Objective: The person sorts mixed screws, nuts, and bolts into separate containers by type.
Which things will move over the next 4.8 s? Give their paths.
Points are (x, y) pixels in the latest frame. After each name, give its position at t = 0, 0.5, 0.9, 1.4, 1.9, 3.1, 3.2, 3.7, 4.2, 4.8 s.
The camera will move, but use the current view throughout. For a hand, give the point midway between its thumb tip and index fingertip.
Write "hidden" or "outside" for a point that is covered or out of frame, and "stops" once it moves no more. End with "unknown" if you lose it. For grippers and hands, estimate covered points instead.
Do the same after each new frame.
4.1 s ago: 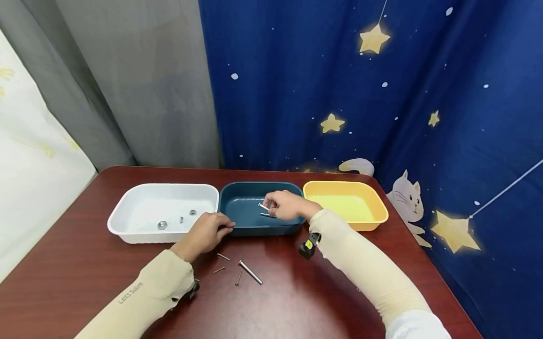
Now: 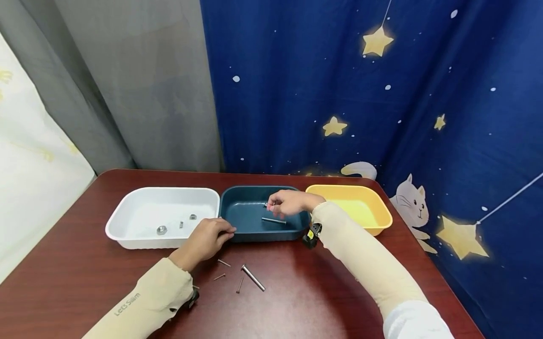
long silver bolt: (253, 278) (253, 278) (253, 278) (253, 278) (248, 272) (252, 230) (252, 228) (260, 219) (263, 210) (263, 206)
right hand: (265, 212) (261, 218) (254, 232) (247, 267) (246, 277) (247, 235) (247, 231) (249, 220) (254, 211) (253, 206)

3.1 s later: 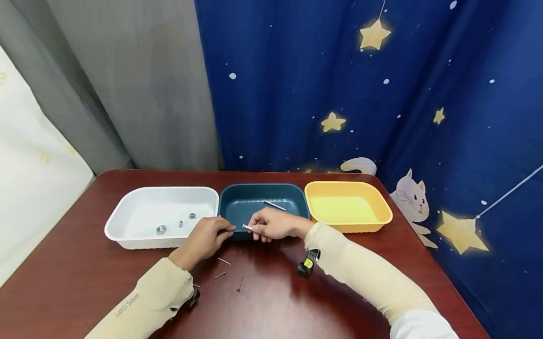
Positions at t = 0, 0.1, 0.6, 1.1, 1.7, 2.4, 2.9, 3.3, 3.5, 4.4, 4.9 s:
long silver bolt: (250, 229) (250, 227) (259, 218) (262, 209) (261, 204) (259, 204) (258, 208) (259, 209) (261, 211) (264, 217) (264, 217)
right hand: (246, 234) (246, 230) (248, 218) (253, 210) (252, 205) (254, 206) (255, 210) (256, 211) (256, 210) (290, 187) (339, 182)

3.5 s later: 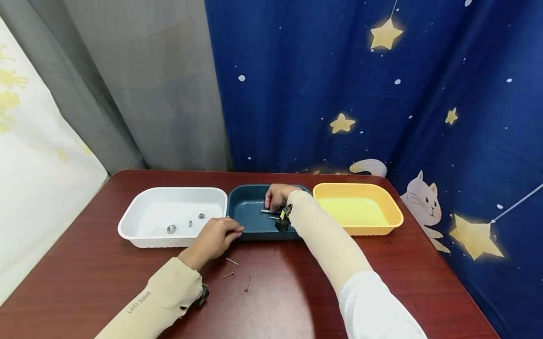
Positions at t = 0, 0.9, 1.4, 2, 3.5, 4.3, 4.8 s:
small silver screw: (232, 261) (232, 261) (232, 261) (232, 261) (250, 260) (301, 222) (316, 208)
left hand: (237, 232) (237, 232) (238, 233) (241, 242) (241, 261) (294, 228) (317, 207)
right hand: (265, 211) (299, 188) (349, 183) (401, 197) (394, 218) stops

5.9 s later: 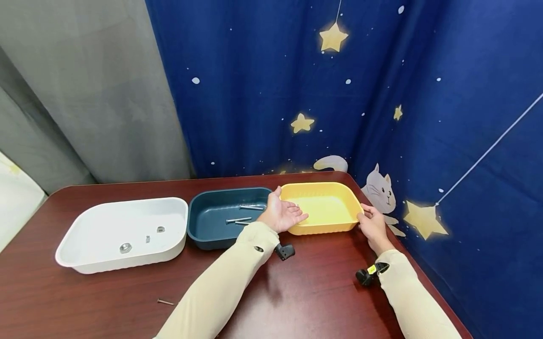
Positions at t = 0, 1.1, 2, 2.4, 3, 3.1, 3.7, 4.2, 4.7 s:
small thin metal screw: (165, 302) (165, 302) (165, 302) (165, 302) (167, 294) (173, 290) (203, 251) (235, 226) hidden
left hand: (284, 197) (263, 203) (212, 253) (174, 281) (159, 298) (163, 293) (201, 254) (234, 227) (261, 212)

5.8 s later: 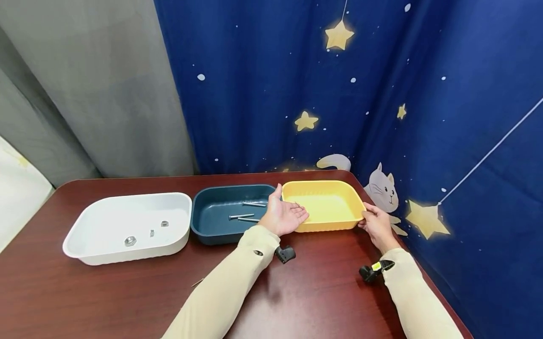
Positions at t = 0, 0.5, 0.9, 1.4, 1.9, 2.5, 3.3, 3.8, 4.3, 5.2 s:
small brass-colored screw: (197, 282) (197, 282) (197, 282) (197, 282) (197, 282) (198, 281) (217, 260) (241, 240) (259, 226) hidden
left hand: (285, 197) (286, 198) (285, 196) (271, 208) (239, 252) (193, 281) (211, 264) (238, 241) (255, 225) (273, 194)

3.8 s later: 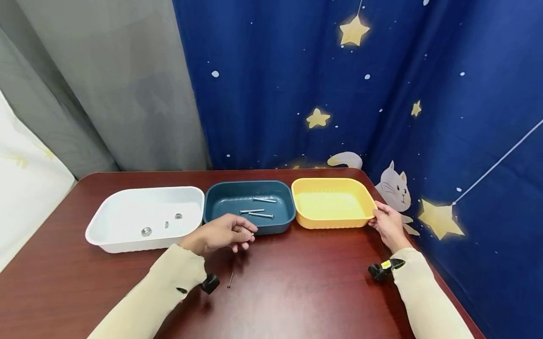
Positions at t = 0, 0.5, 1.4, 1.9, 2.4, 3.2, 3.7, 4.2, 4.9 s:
small brass-colored screw: (252, 234) (270, 222) hidden hidden hidden hidden hidden hidden hidden
left hand: (249, 236) (266, 221) (284, 190) (293, 191) unknown

